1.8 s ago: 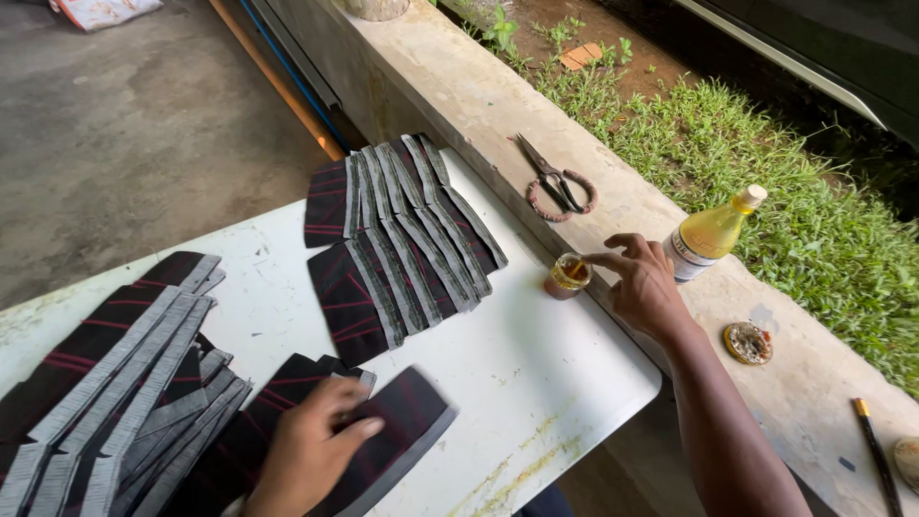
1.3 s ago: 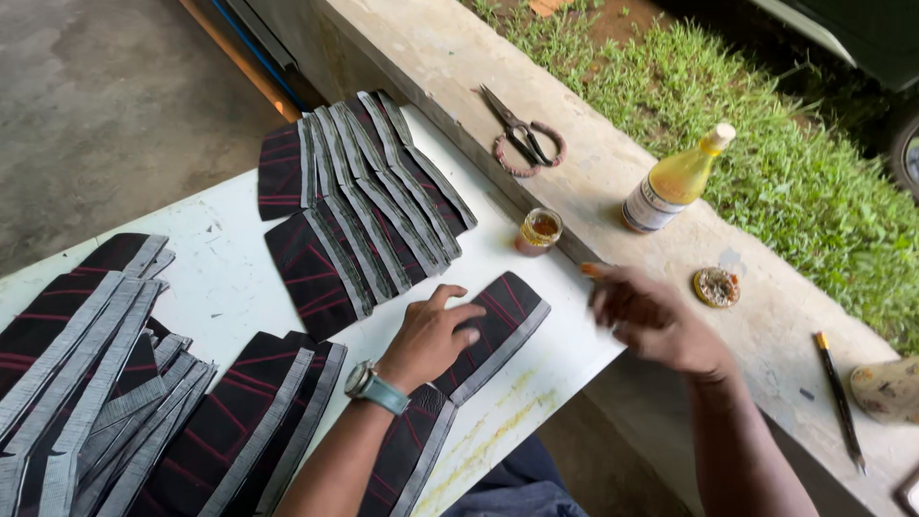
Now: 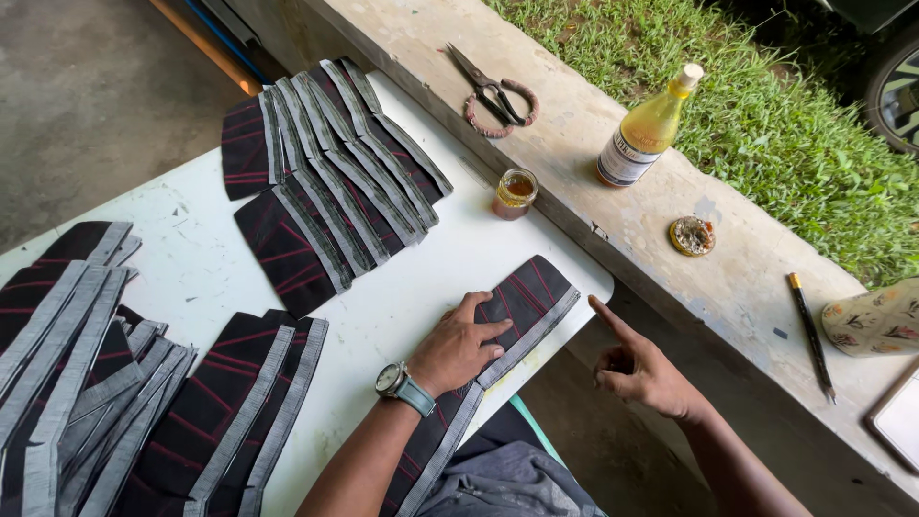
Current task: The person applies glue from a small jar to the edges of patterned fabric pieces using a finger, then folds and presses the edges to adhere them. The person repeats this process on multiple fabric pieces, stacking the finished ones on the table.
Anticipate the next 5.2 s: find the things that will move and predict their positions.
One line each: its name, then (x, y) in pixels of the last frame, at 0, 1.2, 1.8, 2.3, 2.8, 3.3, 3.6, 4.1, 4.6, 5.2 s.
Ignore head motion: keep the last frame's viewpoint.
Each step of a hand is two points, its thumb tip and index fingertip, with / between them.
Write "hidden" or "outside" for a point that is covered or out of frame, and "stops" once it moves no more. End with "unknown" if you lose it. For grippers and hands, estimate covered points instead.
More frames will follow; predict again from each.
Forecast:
black fabric piece with red lines and grey edge: (459, 382) (477, 385) (486, 382) (487, 381) (485, 385) (483, 366) (488, 359) (488, 355) (481, 356) (415, 338)
left hand: (500, 355)/(507, 326) (511, 349)/(525, 332) (516, 348)/(529, 330) (513, 346)/(529, 330) (519, 345)/(528, 323) (465, 461)/(471, 395) (474, 439)/(471, 388) (453, 413)/(462, 384) (438, 452)/(432, 392) (423, 466)/(407, 398)
right hand: (605, 381)/(593, 299) (589, 391)/(571, 310) (576, 400)/(569, 316) (563, 427)/(530, 363) (573, 293)/(557, 264) (554, 201)/(521, 192) (579, 228)/(540, 208) (553, 457)/(526, 360) (571, 390)/(583, 307) (494, 335)/(486, 248)

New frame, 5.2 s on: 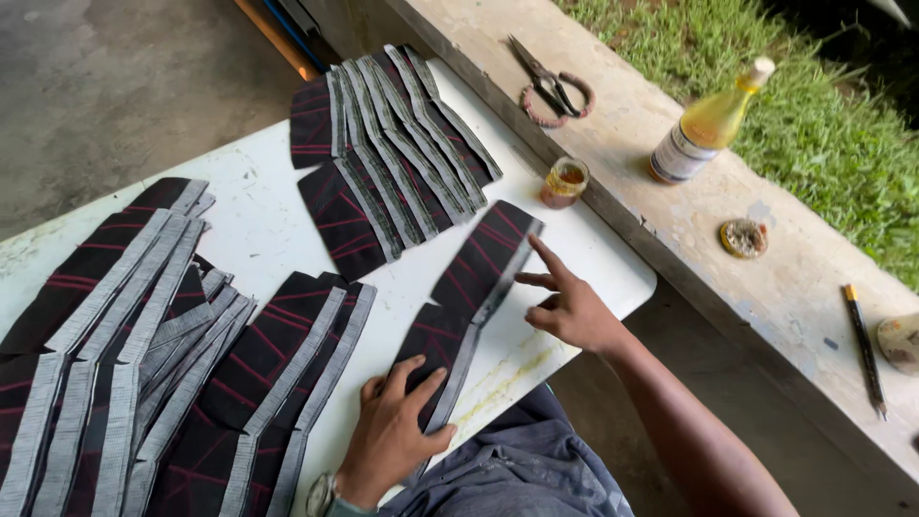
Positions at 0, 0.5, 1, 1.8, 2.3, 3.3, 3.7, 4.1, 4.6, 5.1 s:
black fabric piece with red lines and grey edge: (454, 314) (464, 293) (465, 294) (466, 292) (442, 303) (456, 280) stops
left hand: (453, 436)/(442, 370) (438, 375)/(448, 346) (439, 374)/(448, 345) (448, 384)/(446, 343) (432, 397)/(424, 354) (427, 364)/(436, 332) (429, 363)/(437, 329) (428, 363)/(437, 329) (427, 366)/(434, 334) (426, 369)/(424, 330)
right hand: (532, 317)/(532, 233) (529, 387)/(491, 310) (530, 369)/(487, 303) (602, 197)/(578, 176) (618, 197)/(581, 179) (497, 455)/(441, 378) (496, 437)/(447, 369) (473, 451)/(431, 402) (562, 210)/(560, 186) (584, 186)/(570, 172)

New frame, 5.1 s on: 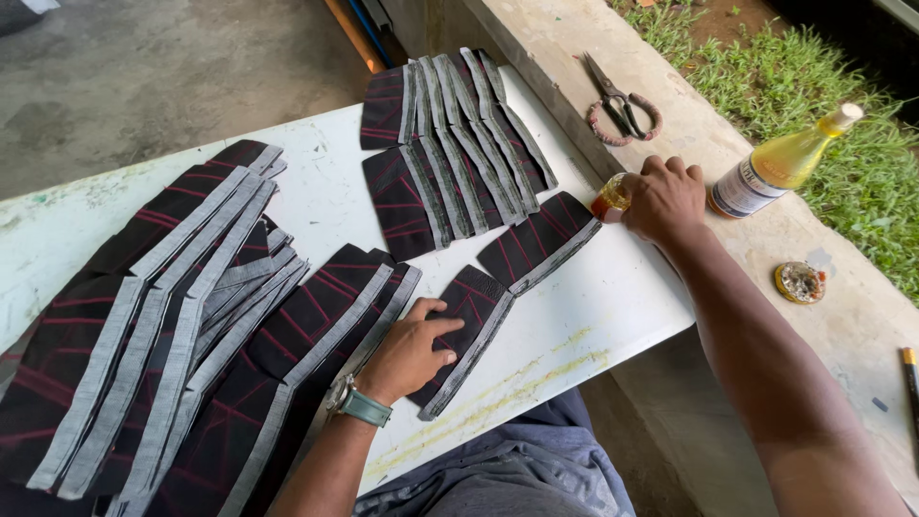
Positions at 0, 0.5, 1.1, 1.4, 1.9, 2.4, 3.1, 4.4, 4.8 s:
black fabric piece with red lines and grey edge: (494, 280) (493, 277) (495, 279) (492, 281) (495, 280) (454, 262) (367, 158) stops
black fabric piece with red lines and grey edge: (264, 368) (264, 368) (264, 368) (264, 368) (264, 368) (264, 368) (264, 368) (448, 354) (480, 311)
left hand: (455, 358)/(458, 321) (455, 351)/(430, 301) (456, 351)/(430, 302) (453, 352)/(429, 303) (450, 354)/(426, 301) (444, 252)/(447, 231) (343, 176)/(328, 166) (513, 353)/(508, 347) (492, 325)/(503, 297)
right hand: (636, 208)/(624, 192) (521, 438)/(486, 341) (509, 431)/(457, 382) (547, 352)/(511, 300) (563, 317)/(538, 267) (611, 289)/(640, 247) (597, 306)/(627, 269) (654, 218)/(630, 193) (650, 316)/(625, 238)

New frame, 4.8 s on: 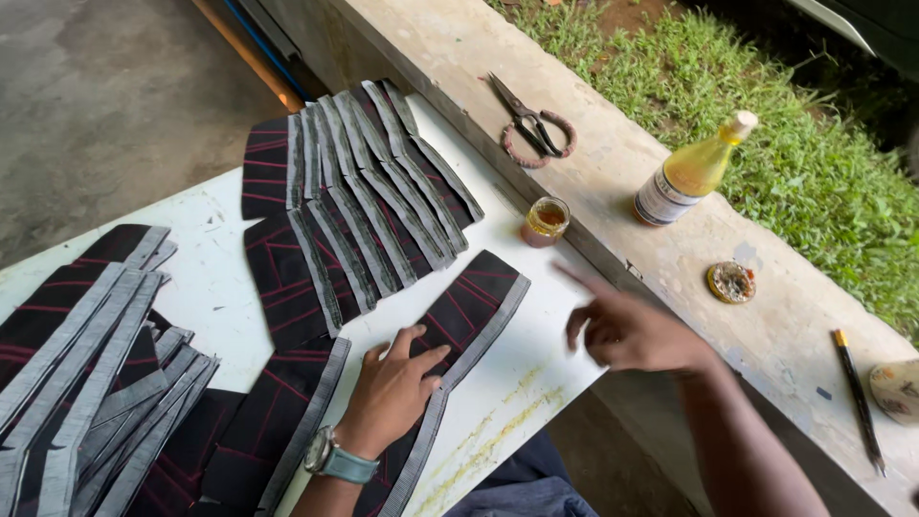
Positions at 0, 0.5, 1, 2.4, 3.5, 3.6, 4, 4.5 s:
left hand: (442, 378)/(448, 344) (440, 390)/(448, 349) (438, 382)/(448, 349) (437, 380)/(444, 347) (407, 393)/(402, 362) (391, 403)/(385, 370) (386, 444)/(398, 393) (391, 449)/(407, 397)
right hand: (598, 344)/(560, 266) (557, 349)/(530, 276) (533, 406)/(499, 319) (531, 387)/(503, 329) (583, 221)/(551, 216) (585, 231)/(554, 223) (580, 358)/(534, 287) (499, 493)/(450, 395)

